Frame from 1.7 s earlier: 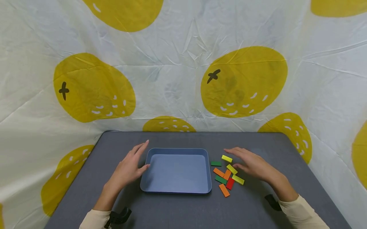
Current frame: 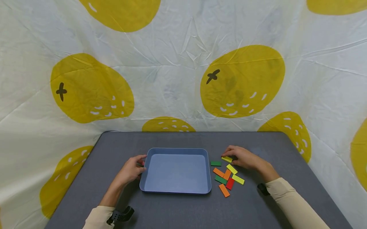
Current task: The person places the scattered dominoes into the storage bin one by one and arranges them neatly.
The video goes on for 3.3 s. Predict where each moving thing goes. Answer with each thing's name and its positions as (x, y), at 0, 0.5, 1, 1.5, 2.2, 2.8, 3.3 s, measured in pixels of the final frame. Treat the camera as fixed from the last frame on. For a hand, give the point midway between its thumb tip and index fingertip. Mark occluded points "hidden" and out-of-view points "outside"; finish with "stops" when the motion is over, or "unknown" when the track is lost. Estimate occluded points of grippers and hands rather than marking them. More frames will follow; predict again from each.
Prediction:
yellow domino: (227, 159) (226, 159) (227, 161) (228, 162) (216, 158) (200, 159) (186, 160)
right hand: (231, 160) (230, 162) (230, 163) (231, 163) (218, 160) (202, 161) (189, 162)

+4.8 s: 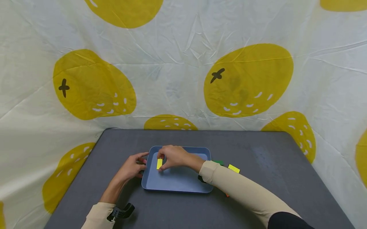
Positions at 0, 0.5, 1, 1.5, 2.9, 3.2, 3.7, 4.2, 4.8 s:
right hand: (162, 166) (160, 169) (160, 167) (172, 165) (217, 166) (226, 171) (235, 173) (238, 174) (237, 172)

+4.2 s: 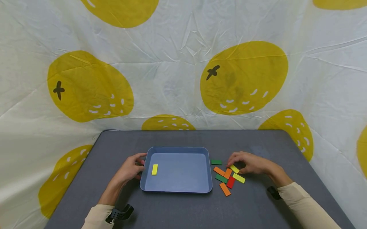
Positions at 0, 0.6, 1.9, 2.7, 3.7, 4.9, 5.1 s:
yellow domino: (235, 169) (233, 166) (228, 160) (217, 157) (199, 155) (175, 159) (172, 161)
right hand: (237, 171) (235, 169) (232, 162) (220, 159) (202, 157) (178, 162) (174, 163)

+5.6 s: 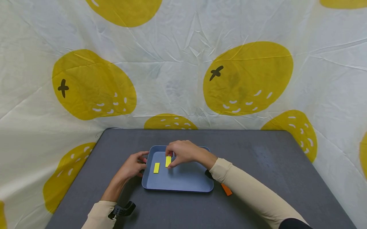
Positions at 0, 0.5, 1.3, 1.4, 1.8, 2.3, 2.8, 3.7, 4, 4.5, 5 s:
yellow domino: (168, 162) (165, 164) (163, 167) stops
right hand: (171, 164) (167, 166) (165, 169) (165, 169) (163, 169) (165, 166) (175, 168) (199, 166) (207, 165) (223, 170) (233, 174)

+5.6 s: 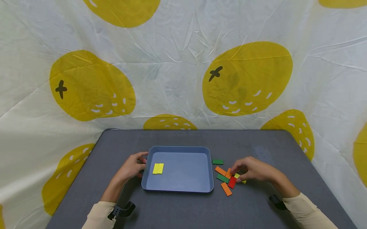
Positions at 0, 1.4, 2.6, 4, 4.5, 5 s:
yellow domino: (240, 178) (240, 177) (239, 172) (222, 165) (215, 160) (210, 157)
right hand: (238, 179) (242, 180) (240, 175) (225, 168) (219, 163) (212, 160)

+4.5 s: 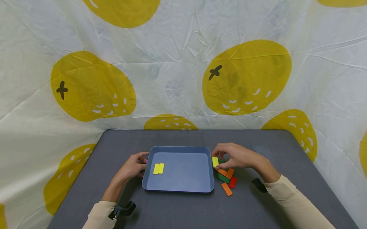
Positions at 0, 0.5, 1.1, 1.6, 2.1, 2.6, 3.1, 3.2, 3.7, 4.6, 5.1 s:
yellow domino: (215, 162) (209, 159) (200, 159) (194, 158) (186, 158) (177, 160) (170, 164) (169, 165) (167, 166) (165, 169) (165, 169)
right hand: (218, 164) (212, 161) (203, 161) (196, 160) (188, 160) (179, 163) (172, 167) (171, 168) (169, 169) (168, 171) (167, 171)

